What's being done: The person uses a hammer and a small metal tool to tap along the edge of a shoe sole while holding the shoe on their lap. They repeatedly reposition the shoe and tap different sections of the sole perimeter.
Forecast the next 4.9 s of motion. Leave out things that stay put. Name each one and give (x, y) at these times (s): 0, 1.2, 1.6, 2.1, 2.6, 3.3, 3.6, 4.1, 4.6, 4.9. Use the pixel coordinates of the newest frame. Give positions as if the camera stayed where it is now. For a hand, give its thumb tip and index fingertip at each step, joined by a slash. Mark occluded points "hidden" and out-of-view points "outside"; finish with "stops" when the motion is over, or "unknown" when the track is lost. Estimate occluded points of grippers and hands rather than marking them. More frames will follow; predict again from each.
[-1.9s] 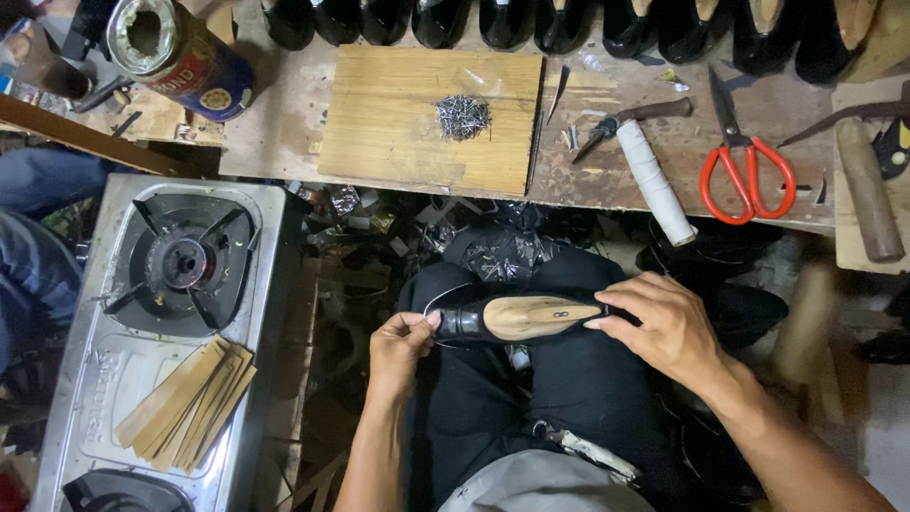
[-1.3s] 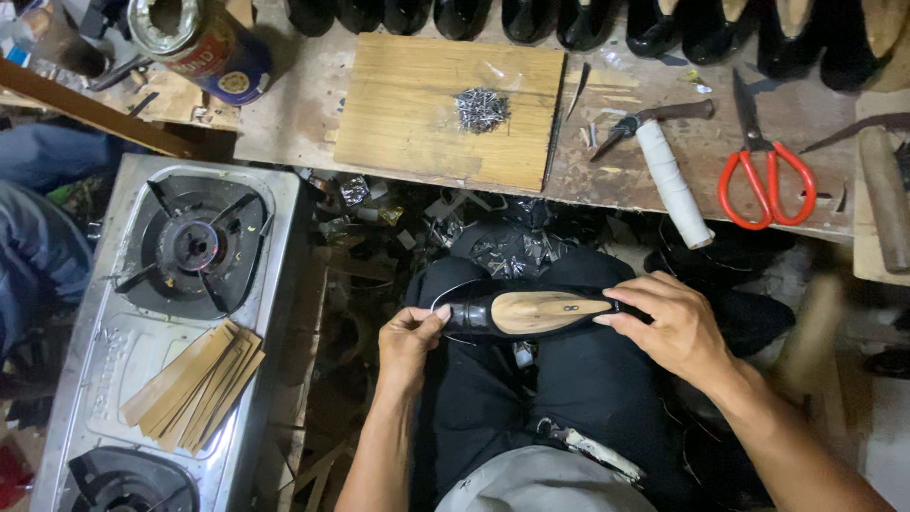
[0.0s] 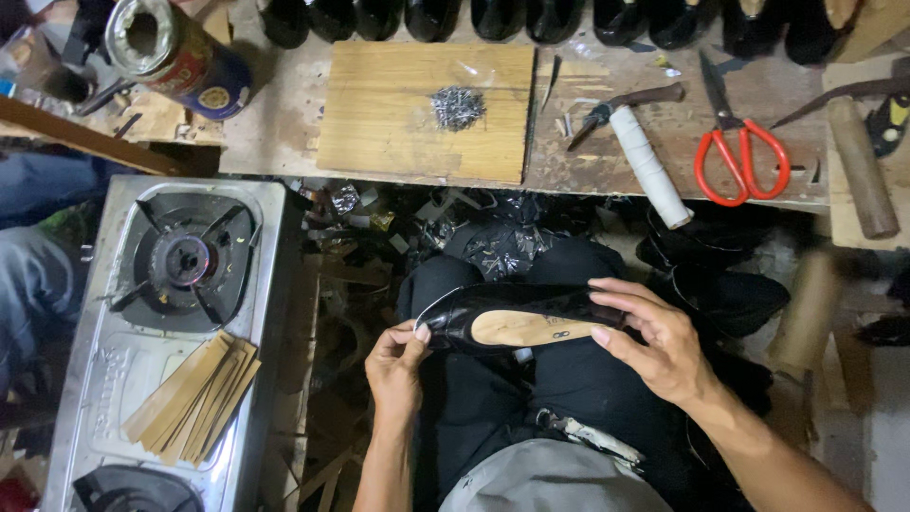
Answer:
black shoe on a wooden last: (523, 319) (529, 288) (523, 354) (519, 363) (485, 314) (551, 373) (577, 391) (587, 401) (594, 407) (583, 388)
metal lasting pliers with white-wrapped handles: (589, 437) (589, 437) (589, 437) (589, 437) (577, 429) (618, 408) (648, 435) (686, 442) (690, 442) (652, 404)
left hand: (424, 330)/(422, 334) (469, 329)/(476, 335) (513, 339)/(514, 298) (506, 339)/(507, 313) (438, 255)/(452, 253) (562, 371)/(546, 339) (586, 398)/(572, 360) (611, 424)/(606, 378) (617, 433)/(619, 387) (596, 394)/(590, 359)
right hand: (600, 337)/(595, 302) (523, 330)/(516, 308) (531, 338)/(520, 305) (521, 340)/(518, 315) (590, 450)/(594, 411) (652, 419)/(612, 395) (656, 446)/(663, 438) (695, 438)/(705, 440) (690, 437)/(721, 455) (644, 407)/(685, 419)

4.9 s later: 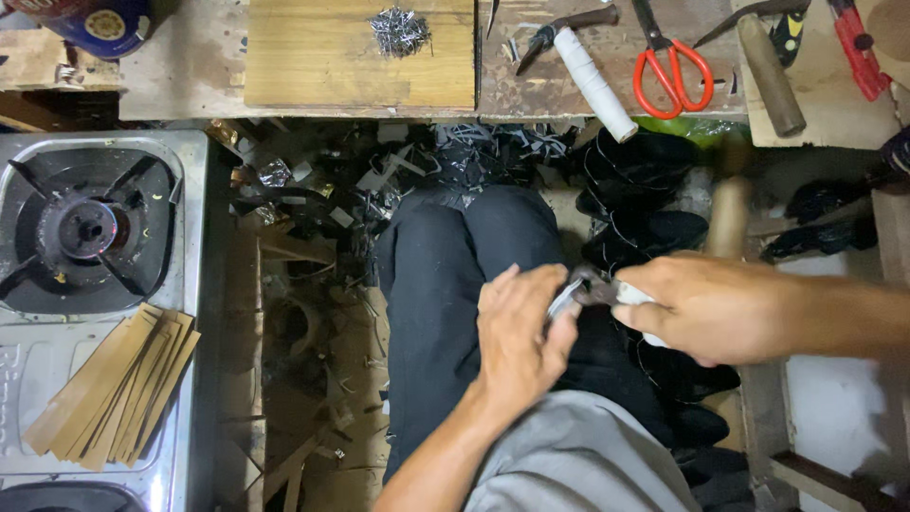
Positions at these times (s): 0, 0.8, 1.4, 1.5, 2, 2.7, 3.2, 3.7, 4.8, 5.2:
black shoe on a wooden last: (557, 307) (515, 293) (515, 291) (513, 291) (525, 302) (507, 295) (502, 292) (503, 295) (468, 296) (460, 288)
metal lasting pliers with white-wrapped handles: (628, 299) (551, 277) (547, 269) (546, 268) (570, 279) (553, 283) (525, 261) (532, 284) (582, 404) (582, 404)
left hand: (570, 312)/(561, 277) (513, 269)/(515, 228) (504, 252)/(516, 216) (500, 249)/(511, 216) (519, 265)/(532, 230) (491, 249)/(496, 224) (486, 267)/(495, 213) (484, 266)/(487, 217) (433, 252)/(435, 233) (431, 236)/(434, 217)
right hand: (615, 317)/(651, 322) (544, 285)/(556, 287) (540, 275)/(556, 284) (538, 274)/(554, 281) (568, 299)/(584, 306) (543, 292)/(557, 310) (522, 272)/(540, 276) (529, 297)/(534, 295) (584, 333)/(584, 326) (608, 396)/(612, 399)

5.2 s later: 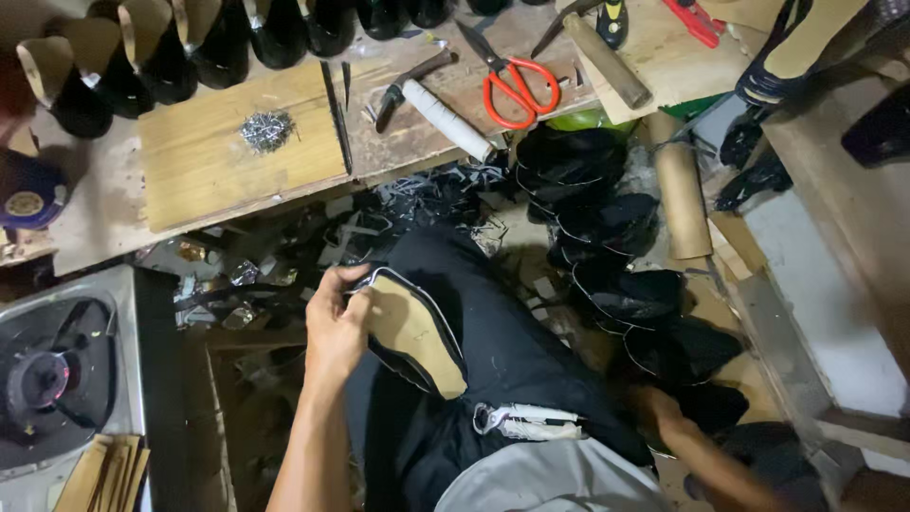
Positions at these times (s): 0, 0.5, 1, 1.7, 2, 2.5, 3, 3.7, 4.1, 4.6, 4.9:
black shoe on a wooden last: (411, 333) (411, 328) (442, 301) (423, 307) (417, 319) (413, 323) (414, 339) (473, 390) (474, 401) (489, 398) (442, 326)
left hand: (367, 293)/(367, 274) (380, 297)/(357, 262) (338, 312)/(347, 267) (372, 313)/(382, 295) (372, 319)/(383, 302) (364, 334)/(373, 319) (368, 342)/(379, 331) (423, 391)/(419, 380) (416, 397)/(421, 401) (422, 397)/(496, 360) (443, 382)/(422, 343)
right hand: (613, 398)/(620, 400) (545, 298)/(540, 285) (502, 329)/(499, 289) (472, 342)/(467, 297) (471, 357)/(474, 321) (468, 361)/(458, 311) (474, 414)/(460, 346) (509, 345)/(501, 338) (509, 347)/(509, 349) (518, 349)/(495, 347) (516, 376)/(517, 363)

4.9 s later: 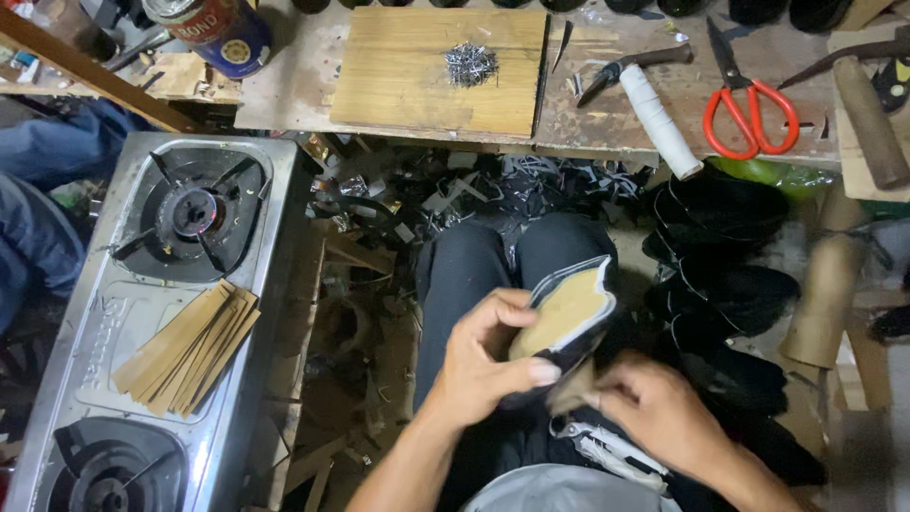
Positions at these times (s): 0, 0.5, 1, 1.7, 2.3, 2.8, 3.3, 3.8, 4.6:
black shoe on a wooden last: (560, 324) (518, 288) (517, 291) (517, 282) (519, 284) (520, 288) (519, 299) (521, 289) (528, 289)
metal lasting pliers with white-wrapped handles: (609, 448) (644, 381) (761, 284) (640, 300) (690, 281) (639, 291) (613, 300) (586, 275) (639, 286)
left hand: (545, 379)/(528, 331) (561, 324)/(548, 285) (561, 323)/(548, 290) (566, 313)/(551, 270) (565, 317)/(549, 271) (565, 321)/(552, 280) (563, 323)/(552, 299) (567, 319)/(556, 286) (569, 320)/(560, 287)
right hand: (587, 399)/(591, 387) (613, 404)/(613, 385) (719, 295)/(699, 230) (633, 294)/(626, 306) (652, 289)/(636, 293) (617, 309)/(621, 329) (609, 312)/(606, 320) (595, 303)/(597, 306) (613, 293)/(607, 304)

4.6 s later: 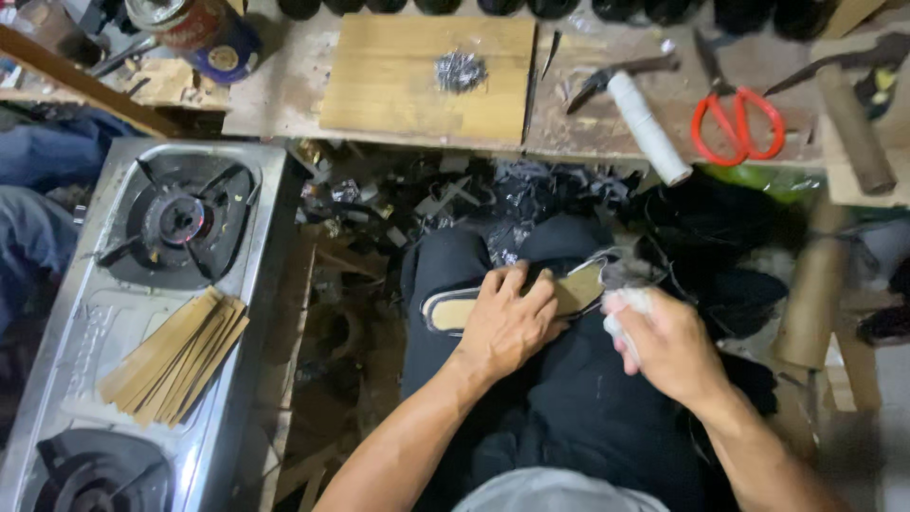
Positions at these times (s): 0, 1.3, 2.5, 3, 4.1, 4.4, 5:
black shoe on a wooden last: (520, 296) (514, 263) (532, 284) (523, 271) (536, 266) stops
metal lasting pliers with white-wrapped handles: (626, 299) (561, 341) (541, 363) (520, 331) (546, 337) (552, 334) (544, 325)
left hand: (561, 327)/(552, 294) (471, 298)/(454, 263) (488, 347)/(479, 321) (471, 315)/(466, 291) (492, 324)/(489, 289) (492, 322)/(487, 289) (509, 297)/(490, 294)
right hand: (605, 299)/(598, 310) (553, 344)/(541, 349) (545, 380)/(533, 343) (515, 339)/(519, 324) (549, 349)/(538, 341) (552, 347)/(542, 316) (553, 339)/(555, 323)

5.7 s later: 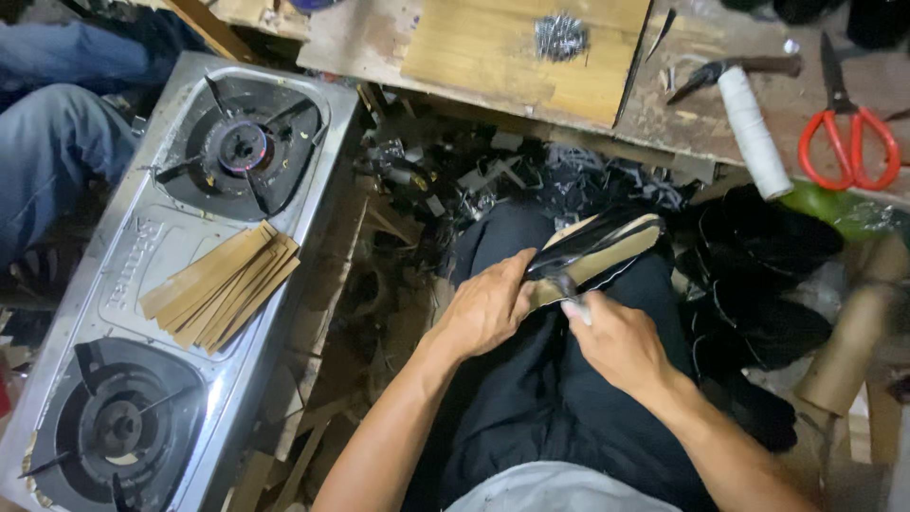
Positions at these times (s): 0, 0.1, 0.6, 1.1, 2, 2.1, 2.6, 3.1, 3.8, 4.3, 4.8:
black shoe on a wooden last: (586, 256) (584, 251) (567, 269) (569, 328) (595, 337) (599, 339) (618, 349) (609, 349) (612, 349) (614, 354) (623, 356)
metal lasting pliers with white-wrapped handles: (574, 302) (584, 306) (648, 317) (646, 336) (653, 320) (658, 327) (686, 314) (687, 329) (685, 327) (710, 326) (698, 331)
left hand: (530, 286)/(531, 250) (530, 288)/(529, 248) (512, 308)/(516, 255) (576, 303)/(571, 249) (612, 291)/(624, 255) (615, 293)/(620, 257) (649, 323)/(639, 269) (627, 304)/(635, 265) (628, 304)/(640, 267) (652, 322)/(650, 277) (641, 317)/(654, 273)
right hand: (579, 315)/(586, 317) (576, 319)/(584, 319) (637, 323)/(636, 327) (640, 344)/(633, 353) (665, 340)/(653, 288) (660, 349)/(653, 295) (719, 331)/(676, 302) (691, 349)/(669, 296) (706, 352)/(679, 296) (721, 347)/(710, 332) (715, 345)/(710, 320)

